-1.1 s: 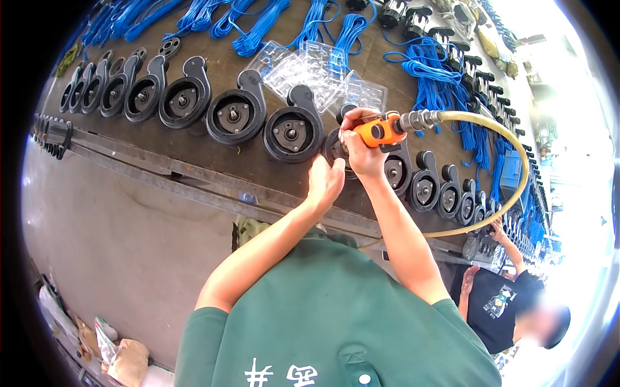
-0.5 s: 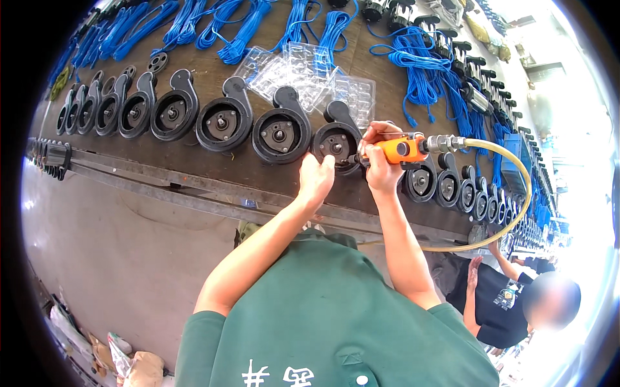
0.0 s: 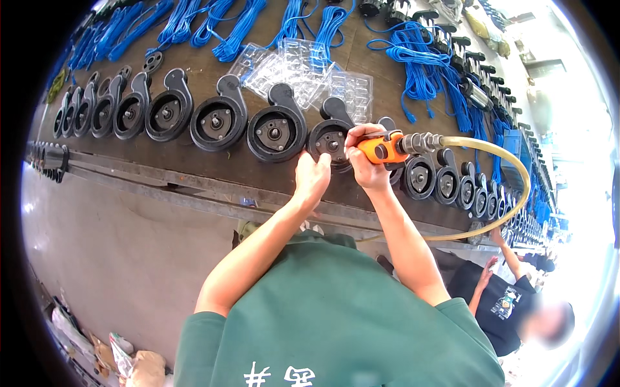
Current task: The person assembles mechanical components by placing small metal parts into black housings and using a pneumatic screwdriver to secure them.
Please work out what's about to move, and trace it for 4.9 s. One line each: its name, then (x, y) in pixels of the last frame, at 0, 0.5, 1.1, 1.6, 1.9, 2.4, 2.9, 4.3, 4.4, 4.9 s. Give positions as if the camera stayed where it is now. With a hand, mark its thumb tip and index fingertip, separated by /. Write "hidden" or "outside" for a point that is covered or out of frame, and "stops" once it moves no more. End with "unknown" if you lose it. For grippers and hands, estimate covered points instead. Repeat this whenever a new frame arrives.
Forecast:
orange pneumatic screwdriver with air hose: (384, 149) (462, 195) (458, 194) (441, 170) (431, 169) (436, 157) (438, 150) (438, 169) (435, 172) (426, 171)
left hand: (325, 153)/(320, 150) (370, 166)/(372, 154) (360, 161)/(369, 141) (363, 169)/(370, 142) (364, 170)/(368, 145) (364, 168)/(365, 149) (365, 168)/(367, 150) (363, 166)/(364, 151) (364, 167)/(365, 151) (365, 184)/(357, 184)
right hand: (348, 147)/(351, 133) (441, 175)/(456, 162) (440, 175)/(453, 166) (417, 156)/(428, 146) (406, 155)/(417, 145) (411, 145)/(421, 136) (412, 136)/(422, 130) (412, 158)/(422, 148) (409, 160)/(420, 151) (399, 162)/(407, 152)

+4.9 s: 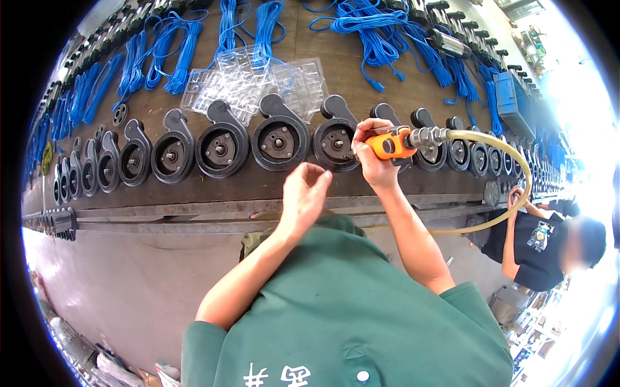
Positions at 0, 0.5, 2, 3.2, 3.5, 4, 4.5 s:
orange pneumatic screwdriver with air hose: (391, 144) (386, 122) (408, 146) (406, 112) (399, 109) (387, 112) (484, 169)
left hand: (330, 175)/(324, 177) (332, 154)/(325, 158) (332, 153)/(325, 158) (348, 154)/(344, 158) (347, 155)/(343, 159) (354, 158)/(349, 164) (380, 154)/(382, 135)
right hand: (357, 142)/(361, 128) (349, 122)/(353, 104) (376, 141)/(379, 124) (369, 109)/(376, 93) (365, 106)/(372, 93) (357, 109)/(361, 95) (458, 153)/(471, 140)

